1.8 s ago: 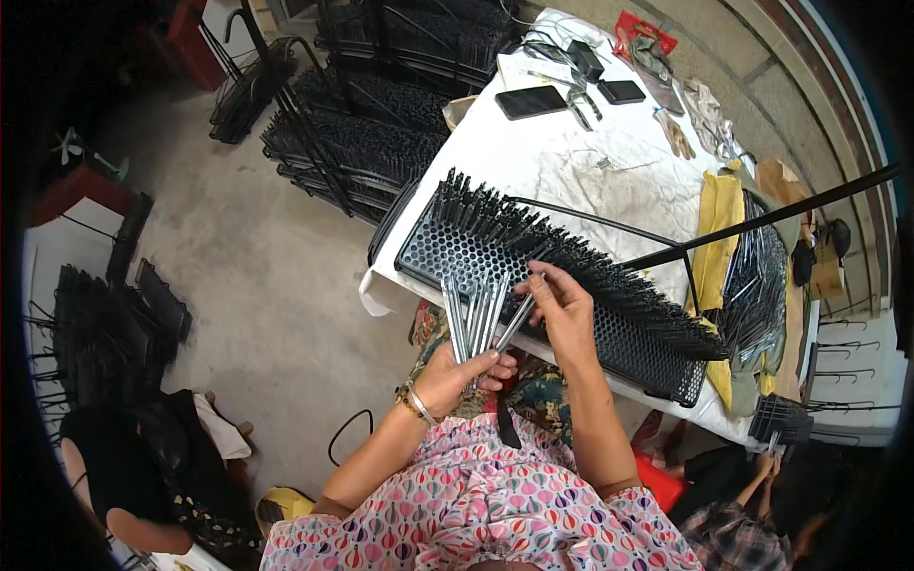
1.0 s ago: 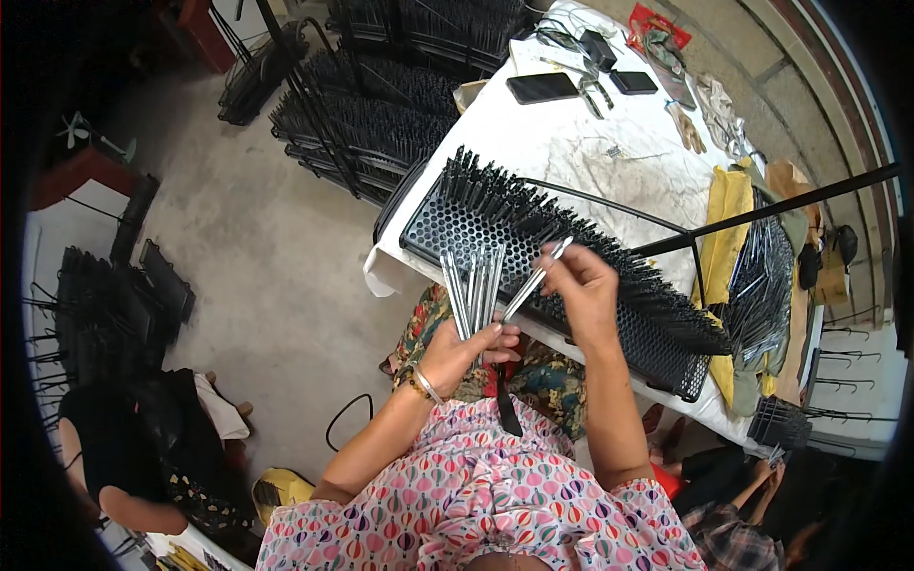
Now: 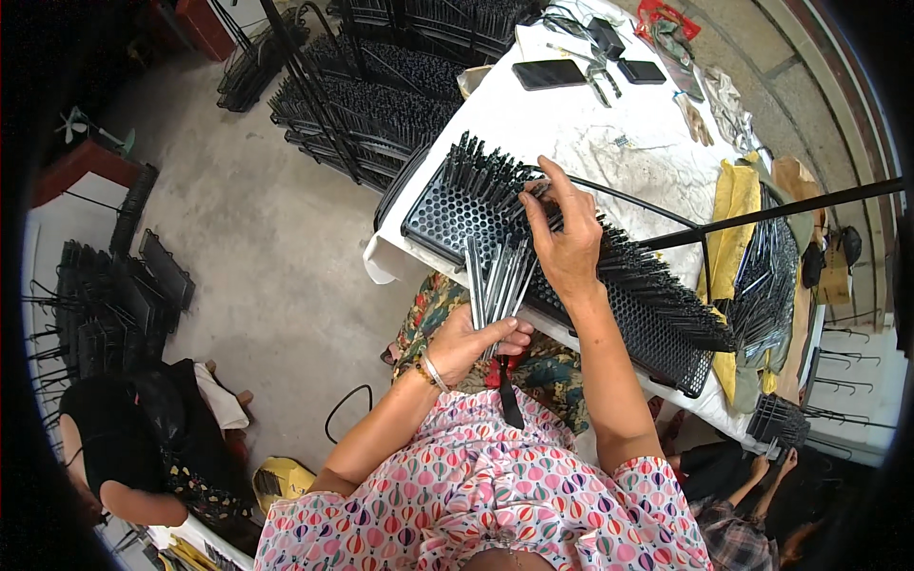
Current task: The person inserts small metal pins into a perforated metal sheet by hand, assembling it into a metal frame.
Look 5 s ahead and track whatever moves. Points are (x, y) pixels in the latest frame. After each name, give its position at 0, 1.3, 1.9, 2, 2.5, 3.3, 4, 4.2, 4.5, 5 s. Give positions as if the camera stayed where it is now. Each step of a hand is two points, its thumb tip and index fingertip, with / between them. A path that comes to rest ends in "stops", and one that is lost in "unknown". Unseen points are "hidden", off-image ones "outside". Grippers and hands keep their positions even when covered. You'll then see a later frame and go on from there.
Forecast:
thin metal pin: hidden (536, 289) (574, 242) (571, 231) (560, 222) (543, 204) hidden hidden hidden hidden
right hand: (531, 198)/(547, 159) (549, 262)/(544, 262) (609, 218)/(604, 210) (601, 208)/(599, 202) (586, 208)/(591, 199) (554, 202)/(569, 182) (557, 209)/(557, 190) (574, 220)/(577, 204) (574, 254)/(578, 239) (548, 267)/(544, 267)

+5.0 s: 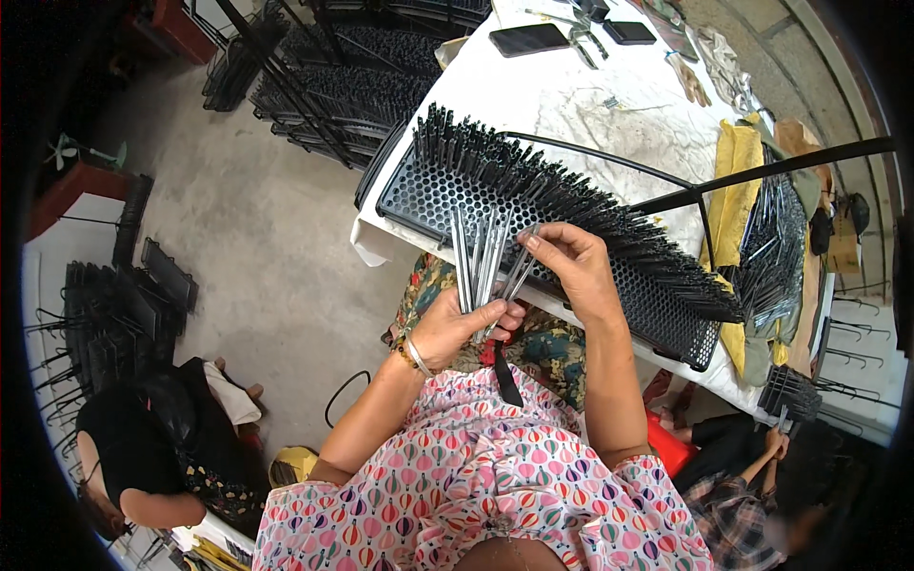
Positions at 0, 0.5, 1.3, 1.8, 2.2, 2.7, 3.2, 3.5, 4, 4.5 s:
bundle of metal pins: (477, 263) (473, 266) (469, 267) (480, 265) (484, 267) (492, 266) (496, 265) stops
thin metal pin: (516, 273) (555, 214) (521, 265) (567, 198) (551, 188) hidden hidden hidden hidden hidden
left hand: (502, 304)/(511, 296) (495, 301)/(501, 287) (498, 298)/(500, 288) (504, 295)/(508, 284) (506, 299)/(511, 284) (511, 299)/(517, 287) (510, 288)/(521, 289) (506, 289)/(517, 289) (502, 288)/(513, 290) (512, 288)/(521, 285)
right hand: (532, 239)/(529, 239) (589, 200)/(596, 184) (541, 240)/(543, 222) (587, 186)/(596, 168) (561, 185)/(569, 168) (547, 194)/(547, 173) (556, 289)/(557, 273) (519, 340)/(507, 321) (526, 331)/(517, 310) (544, 329)/(542, 308)

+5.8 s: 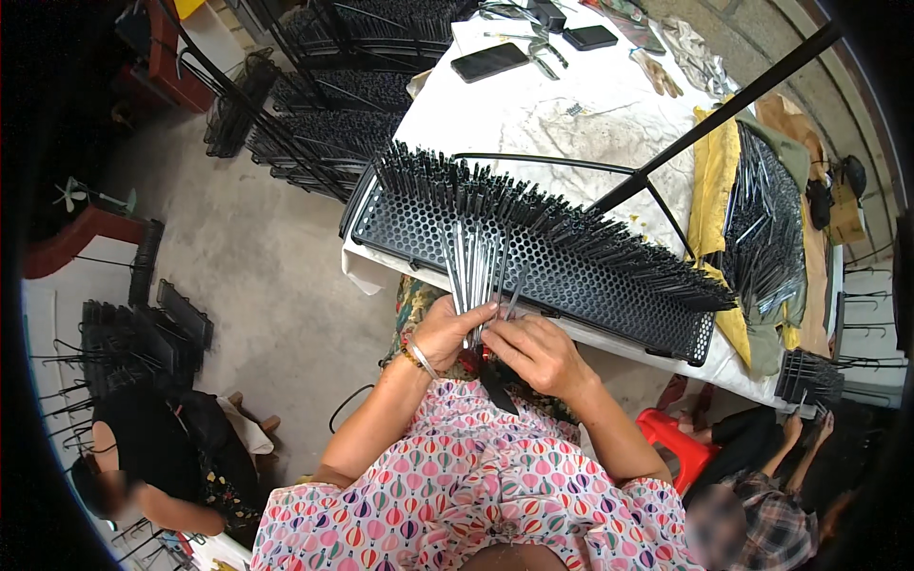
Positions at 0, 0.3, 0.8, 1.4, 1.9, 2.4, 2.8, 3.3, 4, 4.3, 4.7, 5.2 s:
bundle of metal pins: (474, 277) (471, 280) (468, 281) (480, 291) (483, 293) (488, 293) (487, 290) (488, 288) (492, 291) (481, 286) stops
thin metal pin: (514, 295) (514, 271) (525, 276) (547, 250) (521, 206) (518, 206) (506, 202) hidden hidden hidden hidden hidden
thin metal pin: hidden hidden hidden hidden hidden hidden hidden hidden (519, 298) (542, 275) (531, 202) hidden
left hand: (492, 305)/(497, 301) (487, 308)/(497, 308) (481, 306)/(490, 305) (493, 317)/(506, 312) (493, 320)/(502, 320) (496, 324)/(504, 318) (497, 324)/(506, 319) (504, 321)/(512, 314) (506, 323)/(519, 318) (498, 313)/(510, 307) stops
right hand: (509, 354)/(493, 331) (510, 342)/(495, 318) (499, 332)/(493, 312) (538, 248)/(548, 235) (536, 201)/(546, 187) (530, 199)/(538, 181) (511, 208)/(514, 185) (516, 207)/(520, 188) (530, 272)/(529, 275) (555, 254)/(561, 236) (532, 207)/(545, 182) (521, 213)/(528, 199)

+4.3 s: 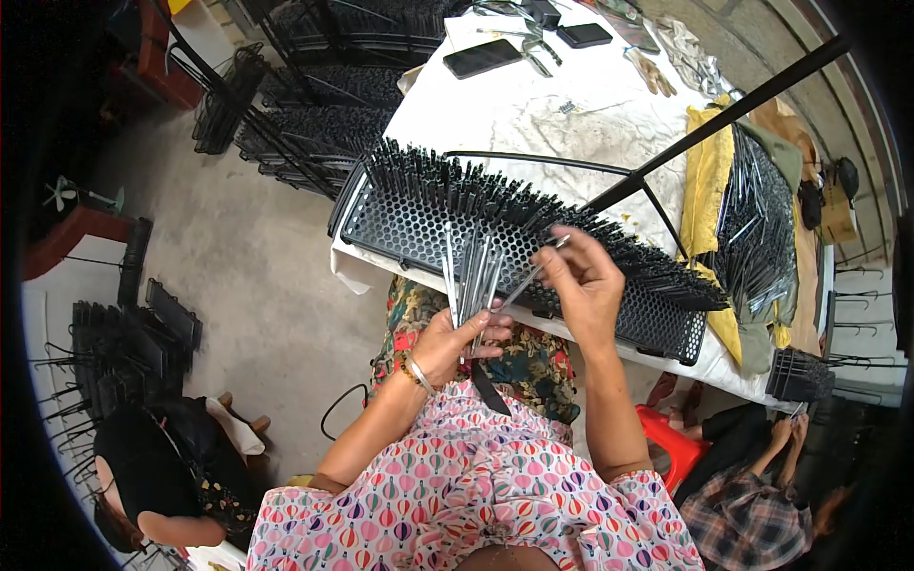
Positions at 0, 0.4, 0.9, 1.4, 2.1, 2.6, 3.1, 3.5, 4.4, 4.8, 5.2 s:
bundle of metal pins: (470, 285) (474, 285) (475, 284) (482, 289) (484, 298) (498, 306) (498, 296) (505, 299) (513, 298) (508, 306) (510, 309)
thin metal pin: (531, 276) (521, 202) hidden hidden hidden hidden hidden hidden hidden hidden hidden
thin metal pin: hidden hidden hidden (511, 298) (537, 217) (530, 209) hidden hidden hidden hidden hidden
thin metal pin: hidden hidden hidden hidden hidden hidden hidden hidden (539, 293) (577, 265) (565, 220)
left hand: (487, 312)/(499, 306) (486, 312)/(497, 312) (487, 313)/(496, 313) (495, 317)/(508, 314) (470, 303)/(484, 316) (487, 316)/(503, 322) (497, 325)/(506, 327) (505, 324)/(514, 328) (507, 318)/(517, 327) (507, 327)/(515, 334) (509, 327)/(519, 327)
right hand: (546, 254)/(551, 236) (523, 207)/(537, 182) (511, 212)/(518, 198) (519, 267)/(515, 266) (545, 212)/(554, 197) (531, 214)/(544, 185) (529, 220)/(530, 204) (580, 243)/(583, 232) (553, 270)/(557, 254) (605, 245)/(613, 232) (573, 213)/(583, 201)

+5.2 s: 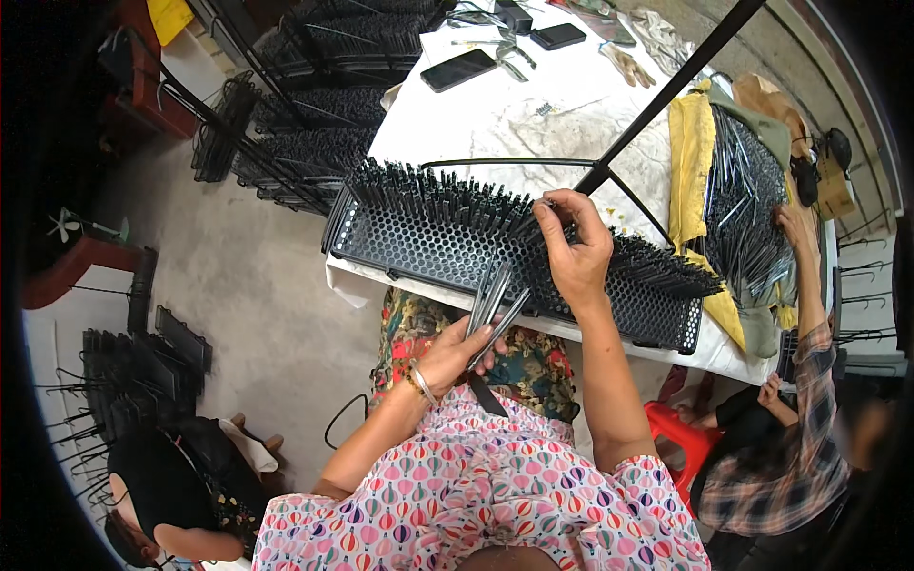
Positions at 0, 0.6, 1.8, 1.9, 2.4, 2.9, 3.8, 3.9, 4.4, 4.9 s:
thin metal pin: (531, 218) (510, 310) (537, 219) (529, 219) hidden hidden hidden hidden hidden hidden
thin metal pin: hidden hidden hidden hidden hidden hidden (522, 309) (522, 311) (558, 221) hidden
right hand: (539, 211)/(548, 198) (510, 291)/(519, 271) (545, 209)/(553, 200) (541, 211)/(548, 200) (515, 227)/(516, 209) (526, 285)/(534, 268) (535, 279)/(538, 269) (536, 279)/(539, 267) (568, 222)/(579, 205) (534, 231)/(542, 216)

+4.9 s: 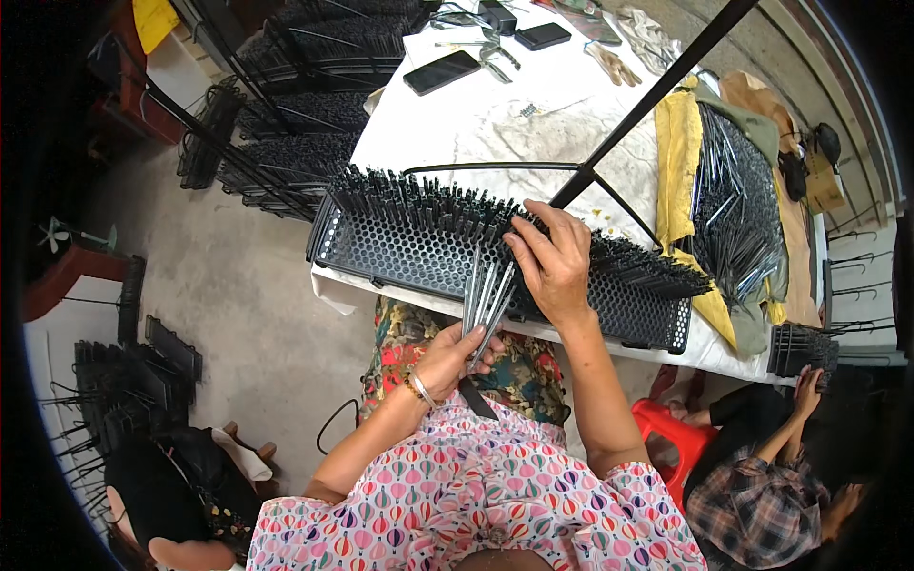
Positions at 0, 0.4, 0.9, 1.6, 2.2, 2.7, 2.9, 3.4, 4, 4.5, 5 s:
bundle of metal pins: (484, 303) (487, 298) (483, 303) (495, 314) (504, 312) (508, 317) (500, 312) (491, 320) (495, 317) (488, 304) (481, 298)
thin metal pin: hidden (508, 306) (541, 277) (525, 239) hidden hidden hidden hidden hidden hidden hidden
thin metal pin: hidden hidden hidden hidden hidden hidden (517, 326) (518, 325) (525, 322) (522, 318) (569, 254)
left hand: (482, 325)/(494, 332) (489, 327)/(497, 334) (487, 329)/(501, 328) (496, 333)/(507, 333) (500, 337)/(516, 335) (506, 344)/(522, 340) (502, 339)/(521, 336) (492, 338)/(508, 347) (503, 347)/(512, 345) (496, 338)/(507, 331) (488, 326)/(500, 323)
right hand: (517, 237)/(525, 221) (535, 269)/(539, 257) (571, 257)/(575, 244) (528, 241)/(538, 230) (527, 294)/(524, 291) (526, 299)/(524, 299) (531, 297)/(528, 298) (513, 384)/(502, 366) (505, 389)/(509, 375) (532, 302)/(527, 303) (571, 250)/(575, 239)

